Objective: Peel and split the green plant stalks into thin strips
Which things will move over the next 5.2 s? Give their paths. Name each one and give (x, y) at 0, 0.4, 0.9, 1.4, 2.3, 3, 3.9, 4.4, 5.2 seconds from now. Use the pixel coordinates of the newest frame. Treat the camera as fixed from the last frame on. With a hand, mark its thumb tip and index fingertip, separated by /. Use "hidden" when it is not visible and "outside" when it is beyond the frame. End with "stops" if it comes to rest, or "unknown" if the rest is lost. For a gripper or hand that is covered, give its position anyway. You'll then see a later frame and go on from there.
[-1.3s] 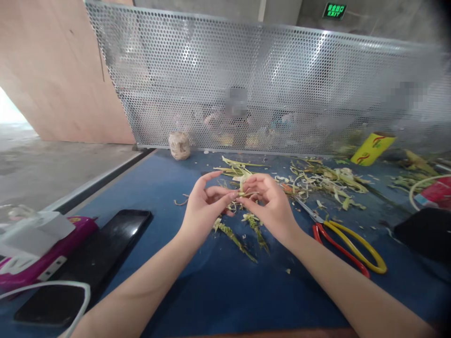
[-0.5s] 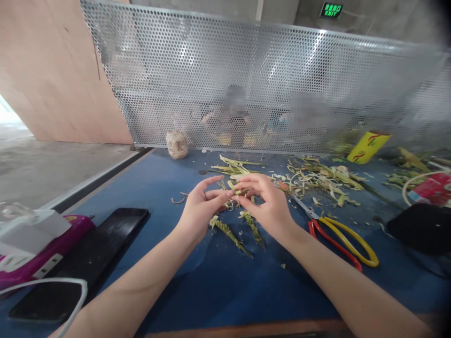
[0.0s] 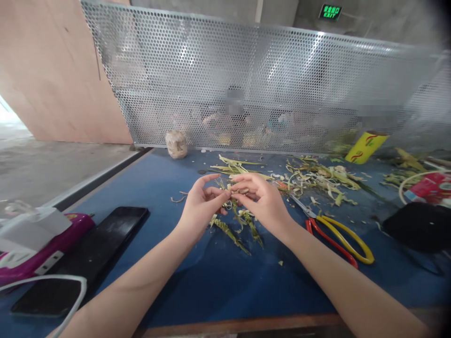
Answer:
left hand: (234, 192)/(221, 177) (236, 191)/(226, 177) (234, 190)/(228, 180) (242, 197)/(228, 176) (241, 201)/(232, 182) (240, 201)/(224, 178) (238, 200)/(218, 166) (239, 198)/(223, 172) (237, 197)/(222, 170)
right hand: (235, 196)/(233, 181) (235, 191)/(239, 175) (240, 188)/(243, 173) (240, 190)/(241, 174) (240, 192)/(235, 180) (238, 192)/(240, 192) (239, 192)/(239, 190) (238, 192)/(240, 190) (238, 198)/(234, 182)

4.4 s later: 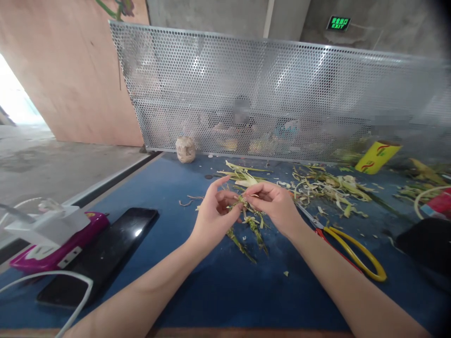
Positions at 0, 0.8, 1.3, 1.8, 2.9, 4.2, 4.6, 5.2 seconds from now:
pale green plant stalk piece: (242, 200) (243, 201) (245, 203) (247, 200) (244, 205) (262, 251) stops
left hand: (247, 205)/(231, 179) (244, 204)/(230, 177) (246, 205)/(236, 185) (245, 206)/(233, 177) (244, 204)/(229, 175) (249, 260)/(273, 220) (249, 260)/(271, 220) (244, 264)/(274, 221)
right hand: (246, 199)/(247, 197) (245, 205)/(241, 189) (247, 207)/(241, 188) (248, 201)/(240, 180) (249, 205)/(245, 208) (196, 192)/(195, 192) (203, 203)/(198, 200) (208, 196)/(200, 194)

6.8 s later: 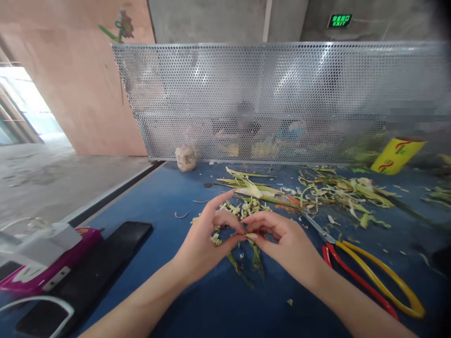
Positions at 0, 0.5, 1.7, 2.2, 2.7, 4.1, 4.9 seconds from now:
pale green plant stalk piece: (248, 236) (249, 238) (244, 227) (241, 228) hidden (244, 239) (243, 234)
left hand: (243, 236)/(233, 191) (240, 237)/(241, 196) (239, 227)/(234, 187) (241, 222)/(229, 198) (244, 226)/(234, 211) (247, 226)/(233, 210) (239, 224)/(227, 205)
right hand: (252, 237)/(242, 224) (257, 238)/(242, 228) (253, 230)/(246, 223) (242, 242)/(242, 228) (242, 245)/(235, 245) (246, 247)/(238, 247) (248, 234)/(254, 238)

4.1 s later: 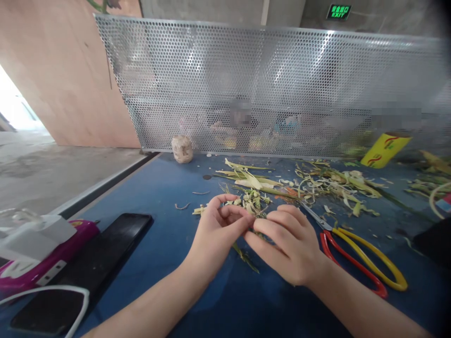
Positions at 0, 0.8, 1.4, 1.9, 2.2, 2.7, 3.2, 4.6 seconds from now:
pale green plant stalk piece: (252, 227) (249, 222) (256, 218) (263, 227) (265, 238) (267, 240) (264, 234) (256, 219)
left hand: (255, 214)/(238, 199) (245, 212)/(232, 194) (252, 213)/(236, 196) (262, 227)/(249, 202) (262, 237)/(263, 222) (260, 235)/(261, 212) (256, 229)/(257, 209) (251, 216)/(239, 194)
right hand: (253, 235)/(246, 235) (255, 222)/(260, 225) (263, 212)/(268, 214) (259, 213)/(260, 212) (255, 222)/(257, 222) (257, 230)/(257, 227) (258, 220)/(260, 210) (267, 210)/(270, 201)

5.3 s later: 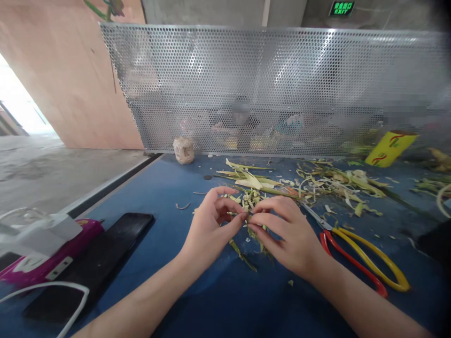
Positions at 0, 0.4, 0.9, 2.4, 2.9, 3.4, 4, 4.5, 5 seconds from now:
pale green plant stalk piece: (248, 221) (252, 221) (250, 222) (254, 221) (256, 225) hidden hidden hidden (259, 225)
left hand: (247, 214)/(237, 194) (250, 220)/(243, 198) (249, 215)/(237, 196) (252, 220)/(243, 198) (245, 225)/(252, 220) (254, 235)/(265, 226) (263, 241)/(268, 236) (256, 235)/(263, 232) (249, 229)/(261, 220)
right hand: (255, 227)/(252, 226) (261, 220)/(257, 221) (263, 230)/(255, 230) (261, 218)/(254, 218) (258, 220)/(250, 217) (258, 222)/(247, 222) (261, 228)/(249, 224) (260, 222)/(250, 223) (261, 216)/(253, 219)

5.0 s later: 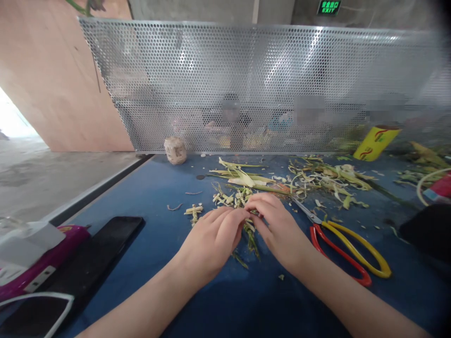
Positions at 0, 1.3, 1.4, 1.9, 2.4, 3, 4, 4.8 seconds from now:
pale green plant stalk piece: (249, 223) (244, 218) (246, 218) (246, 218) (246, 218) (246, 221) (242, 217) (241, 219)
left hand: (239, 228)/(250, 218) (239, 218)/(227, 191) (239, 216)/(229, 187) (239, 214)/(228, 183) (242, 215)/(227, 177) (243, 218)/(229, 178) (239, 210)/(220, 178) (243, 212)/(218, 179)

